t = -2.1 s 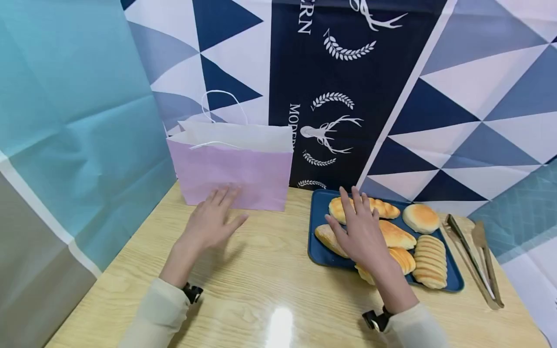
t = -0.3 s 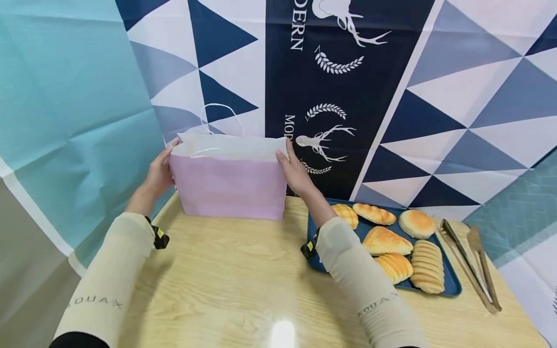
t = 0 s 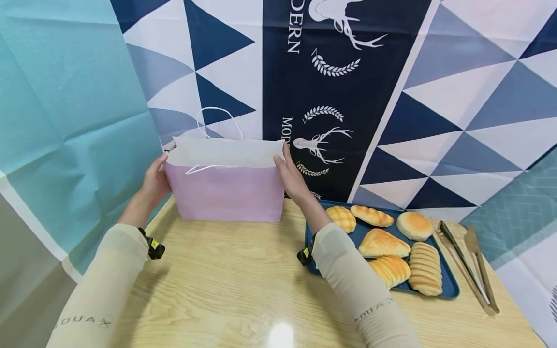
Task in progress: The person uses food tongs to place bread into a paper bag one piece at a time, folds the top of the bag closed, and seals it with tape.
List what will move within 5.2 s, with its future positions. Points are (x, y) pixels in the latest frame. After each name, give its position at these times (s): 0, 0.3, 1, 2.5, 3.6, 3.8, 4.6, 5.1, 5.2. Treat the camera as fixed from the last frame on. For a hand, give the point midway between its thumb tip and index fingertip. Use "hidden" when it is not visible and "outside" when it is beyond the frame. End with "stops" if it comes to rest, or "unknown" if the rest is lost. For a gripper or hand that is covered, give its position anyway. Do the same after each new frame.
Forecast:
pink paper bag with white handles: (226, 179) (226, 183) (235, 206) (241, 243) stops
metal food tongs: (469, 265) (469, 265) (469, 265) (469, 265) (469, 265) (468, 261) (462, 249) stops
left hand: (179, 148) (178, 155) (183, 179) (166, 216) stops
right hand: (290, 145) (291, 149) (304, 173) (327, 208) (415, 215) (443, 220) (481, 257) (477, 274) (477, 273)

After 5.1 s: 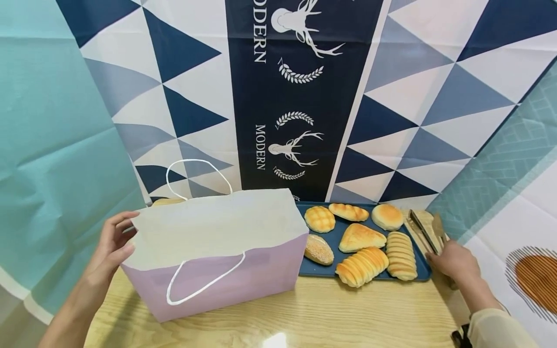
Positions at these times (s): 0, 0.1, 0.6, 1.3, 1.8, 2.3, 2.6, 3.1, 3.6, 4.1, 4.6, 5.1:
metal food tongs: (433, 239) (432, 238) (435, 235) (430, 225) (410, 221) (399, 224) (399, 225) (399, 226) (399, 227) (400, 226) (400, 226) (399, 221)
right hand: (445, 257) (445, 257) (448, 251) (445, 231) (427, 231) (419, 232) (417, 233) (415, 234) (415, 233) (416, 233) stops

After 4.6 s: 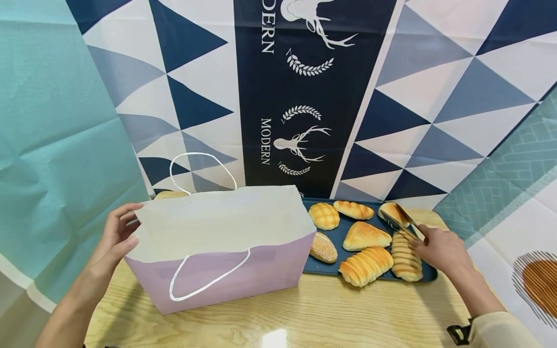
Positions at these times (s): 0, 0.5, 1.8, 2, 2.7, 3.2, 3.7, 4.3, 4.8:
metal food tongs: (407, 226) (407, 222) (376, 199) (370, 195) (345, 194) (322, 207) (306, 216) (304, 218) (318, 211)
smooth round bun: (393, 216) (390, 210) (349, 179) (342, 173) (310, 164) (280, 178) (266, 194) (259, 230) (271, 236)
right hand: (425, 234) (426, 231) (395, 207) (389, 206) (364, 210) (344, 225) (331, 236) (329, 235) (342, 227)

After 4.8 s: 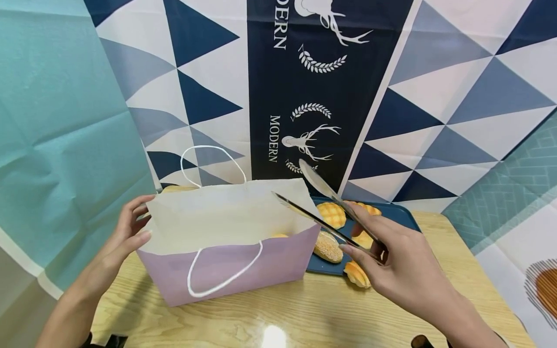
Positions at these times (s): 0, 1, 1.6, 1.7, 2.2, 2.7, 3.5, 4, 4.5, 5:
metal food tongs: (327, 211) (367, 211) (362, 229) (361, 232) (355, 245) (351, 252) (349, 255) stops
right hand: (352, 228) (387, 227) (381, 240) (378, 243) (370, 254) (369, 262) (366, 264) stops

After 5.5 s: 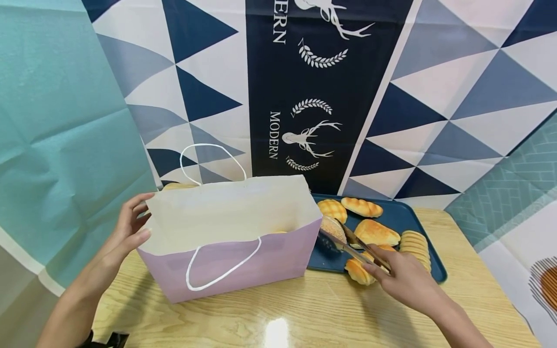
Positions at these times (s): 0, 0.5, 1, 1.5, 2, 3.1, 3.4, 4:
metal food tongs: (355, 247) (362, 233) (366, 218) (367, 206) (361, 196) (303, 196) (286, 197) (257, 207)
oval sesame bread roll: (332, 233) (332, 213) (332, 193) (331, 176) (322, 165) (257, 166) (240, 173) (211, 188)
right hand: (372, 256) (378, 242) (385, 229) (389, 219) (382, 211) (327, 210) (312, 211) (284, 219)

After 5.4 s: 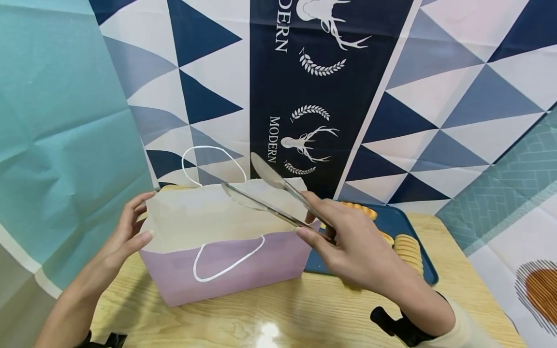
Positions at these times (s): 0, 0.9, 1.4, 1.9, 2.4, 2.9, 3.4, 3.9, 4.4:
metal food tongs: (278, 200) (359, 191) (386, 209) (383, 251) (391, 271) (406, 275) (398, 266) (386, 255) (375, 256)
right hand: (306, 212) (380, 202) (407, 221) (401, 260) (413, 280) (430, 284) (419, 271) (404, 256) (397, 251)

